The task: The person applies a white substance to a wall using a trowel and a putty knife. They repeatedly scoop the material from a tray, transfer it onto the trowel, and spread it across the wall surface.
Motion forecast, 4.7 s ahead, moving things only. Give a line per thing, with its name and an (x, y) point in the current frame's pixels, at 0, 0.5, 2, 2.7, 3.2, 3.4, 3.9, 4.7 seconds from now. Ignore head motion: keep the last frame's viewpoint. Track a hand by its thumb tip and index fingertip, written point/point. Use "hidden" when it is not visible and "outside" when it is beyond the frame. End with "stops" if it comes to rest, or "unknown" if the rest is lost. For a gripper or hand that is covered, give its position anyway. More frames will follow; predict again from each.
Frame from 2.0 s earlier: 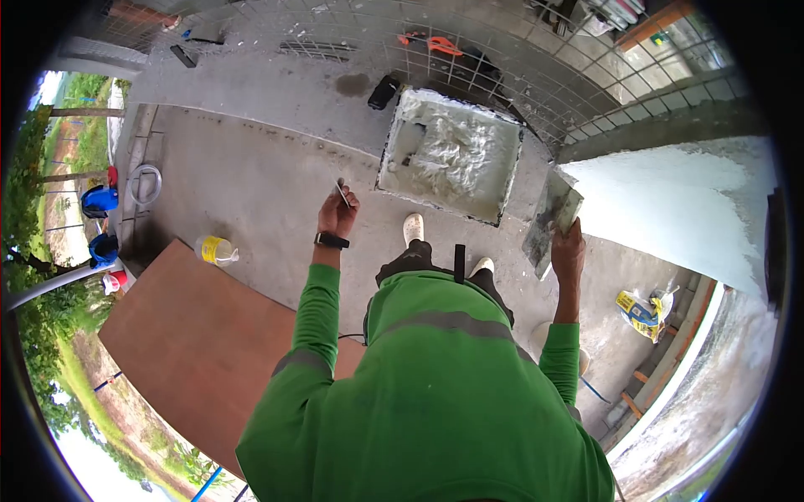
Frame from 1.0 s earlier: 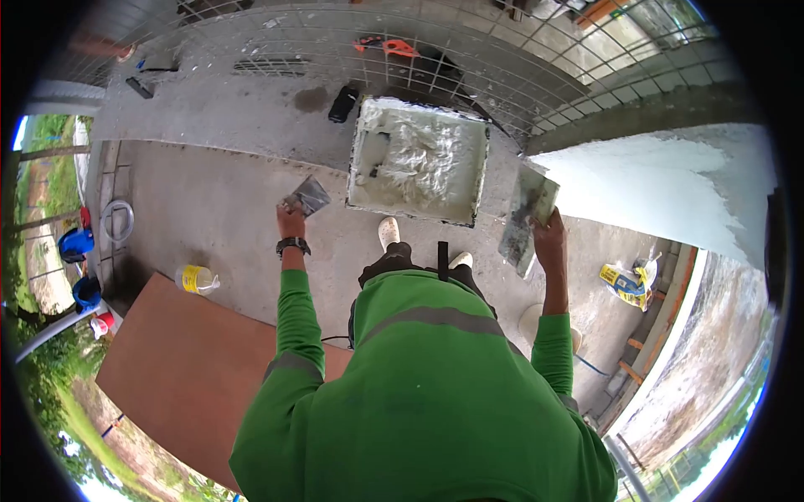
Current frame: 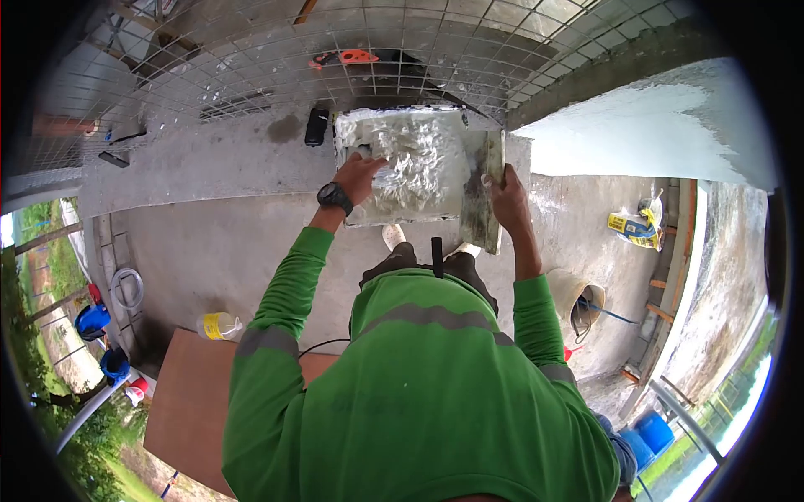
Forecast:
large rectangular plastering trowel: (484, 188) (490, 197) (465, 200) (447, 193) (561, 204) (618, 215) (705, 186) hidden
small metal putty knife: (374, 167) (393, 186) (380, 165) (423, 142) (445, 131) (453, 135) (490, 113) (431, 70)
left hand: (368, 176)/(386, 163) (383, 183)/(396, 171) (377, 165)/(376, 153) (376, 158)/(396, 157) (434, 142)/(429, 132) (448, 146)/(435, 131) (489, 134)/(465, 123) (431, 98)/(415, 87)
right hand: (490, 177)/(498, 175) (497, 186)/(505, 186) (478, 189)/(479, 186) (474, 188)/(463, 167) (586, 213)/(582, 190) (634, 227)/(635, 212) (716, 199)/(714, 193) unknown

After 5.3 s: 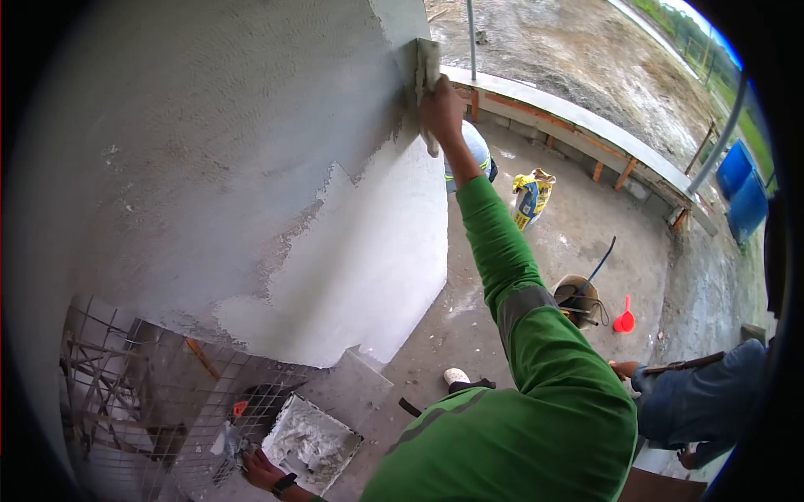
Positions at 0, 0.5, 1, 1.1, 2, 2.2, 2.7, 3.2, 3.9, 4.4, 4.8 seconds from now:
large rectangular plastering trowel: (421, 88) (466, 128) (317, 117) (373, 127) (376, 191) (390, 210) (428, 278) (433, 295) (318, 207) (347, 189) (334, 378)
small metal putty knife: (231, 442) (208, 439) (191, 422) (185, 420) (216, 408) (341, 317) (381, 272) (393, 257) (329, 370) (308, 406) (303, 462)
left hand: (245, 455)/(243, 455) (224, 454)/(224, 455) (208, 438)/(207, 437) (202, 439)/(198, 435) (216, 434)/(204, 424) (328, 336)/(323, 324) (371, 290)/(367, 272) (368, 284)/(390, 264) (332, 386)/(325, 380) (306, 426)/(303, 412) (304, 464)/(295, 456)
right hand: (427, 92)/(435, 86) (467, 126)/(476, 118) (332, 163)/(340, 135) (386, 166)/(398, 145) (384, 209)/(389, 186) (407, 248)/(414, 212) (447, 294)/(440, 278) (463, 271)/(443, 267) (347, 247)/(353, 224) (362, 214)/(369, 198) (350, 385)/(344, 372)

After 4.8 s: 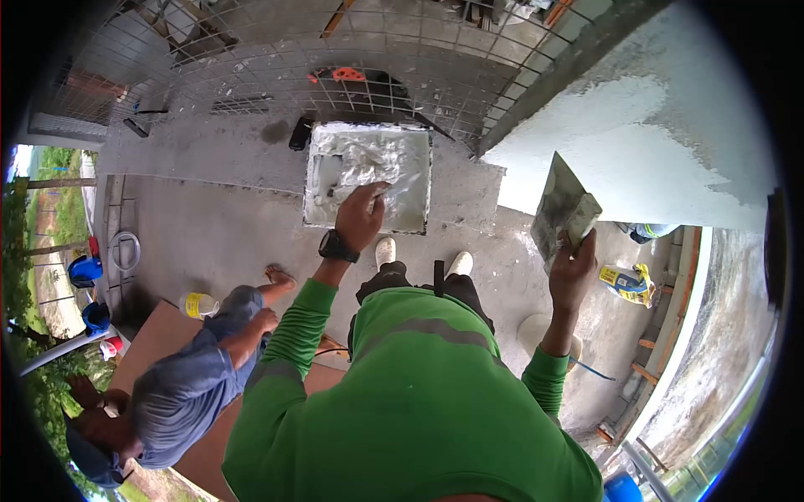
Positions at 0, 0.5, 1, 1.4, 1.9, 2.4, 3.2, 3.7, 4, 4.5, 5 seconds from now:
large rectangular plastering trowel: (563, 213) (500, 220) (470, 214) (463, 218) (392, 202) (454, 218) (624, 246) hidden hidden hidden hidden
small metal putty knife: (381, 198) (331, 171) (363, 179) (364, 178) (386, 157) (395, 147) (479, 190) (445, 169) (423, 157) (465, 154) (455, 179)
left hand: (378, 200)/(385, 185) (328, 170)/(324, 165) (357, 174)/(352, 172) (359, 171)/(358, 168) (355, 165)/(363, 157) (368, 155)/(383, 150) (469, 193)/(470, 182) (432, 177)/(433, 159) (412, 166)/(409, 151) (450, 162)/(454, 147) (441, 188)/(444, 170)
right hand: (567, 237)/(576, 224) (503, 242)/(513, 231) (476, 237)/(488, 222) (472, 224)/(483, 216) (419, 194)/(412, 184) (489, 225)/(481, 200) (633, 263)/(639, 249) unknown

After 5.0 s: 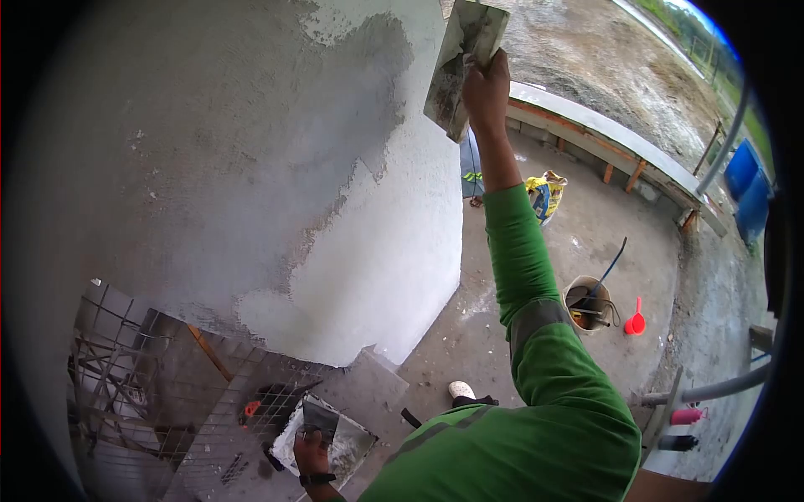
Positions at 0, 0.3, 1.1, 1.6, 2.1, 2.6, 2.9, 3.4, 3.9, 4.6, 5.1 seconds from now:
large rectangular plastering trowel: (464, 68) (337, 85) (337, 107) (405, 296) (510, 256) (523, 200) (501, 42) (379, 21) (366, 47) (461, 214) (477, 275)
small metal putty knife: (319, 420) (290, 407) (315, 389) (372, 303) (471, 195) (464, 184) (407, 252) (390, 285) (374, 316) (434, 227) (438, 219)
left hand: (318, 434)/(310, 424) (287, 421)/(277, 411) (306, 407)/(298, 395) (360, 321)/(357, 304) (463, 215)/(455, 197) (436, 204)/(460, 185) (401, 278)/(401, 259) (389, 301)/(382, 288) (380, 333)/(373, 326) (428, 238)/(419, 217) (424, 243)/(429, 220)
right hand: (464, 59)/(471, 52) (348, 138)/(350, 106) (365, 148)/(366, 113) (431, 317)/(420, 296) (519, 261)/(516, 241) (556, 192)/(533, 180) (508, 42)/(513, 37) (402, 58)/(403, 35) (381, 90)/(383, 61) (482, 228)/(475, 207) (500, 253)/(484, 244)

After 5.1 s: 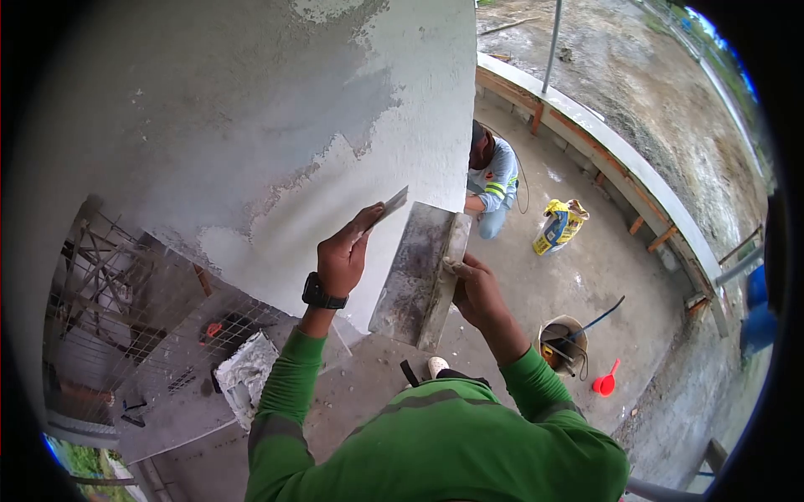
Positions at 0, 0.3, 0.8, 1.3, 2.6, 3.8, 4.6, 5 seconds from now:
large rectangular plastering trowel: (421, 276) (401, 268) (423, 39) (447, 215) (503, 73) (471, 51) (450, 280) (367, 334)
small metal putty knife: (387, 210) (349, 230) (287, 330) (318, 330) (357, 314) (329, 338) (249, 413) (245, 388)
left hand: (368, 229)/(375, 208) (324, 254)/(343, 236) (284, 347)/(281, 333) (317, 348)/(315, 344) (359, 326)/(357, 322) (333, 352)/(326, 346) (259, 410)/(258, 413) (236, 395)/(236, 386)
right hand: (451, 263)/(439, 248) (435, 256)/(417, 239) (420, 74)/(428, 59) (456, 204)/(457, 203) (544, 43)/(537, 39) (463, 69)/(476, 62) (450, 262)/(452, 258) (371, 325)/(373, 315)

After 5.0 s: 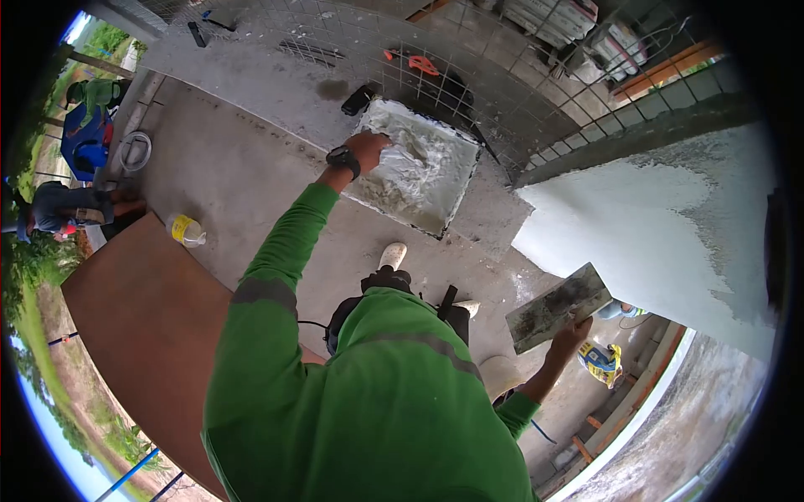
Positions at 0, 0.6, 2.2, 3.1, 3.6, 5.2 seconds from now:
large rectangular plastering trowel: (558, 309) (519, 278) (520, 282) (520, 285) (524, 289) (402, 189)
small metal putty knife: (393, 156) (384, 161) (393, 170) (379, 182) (375, 178) (355, 146)
left hand: (375, 149)/(386, 141) (373, 159)/(392, 151) (393, 162)/(392, 162) (380, 182)/(395, 174) (375, 182)/(390, 172) (361, 157)/(362, 141)
right hand: (572, 316)/(579, 311) (538, 277)/(549, 273) (534, 285)/(547, 279) (541, 283)/(550, 281) (544, 291)/(550, 287) (428, 179)/(415, 173)

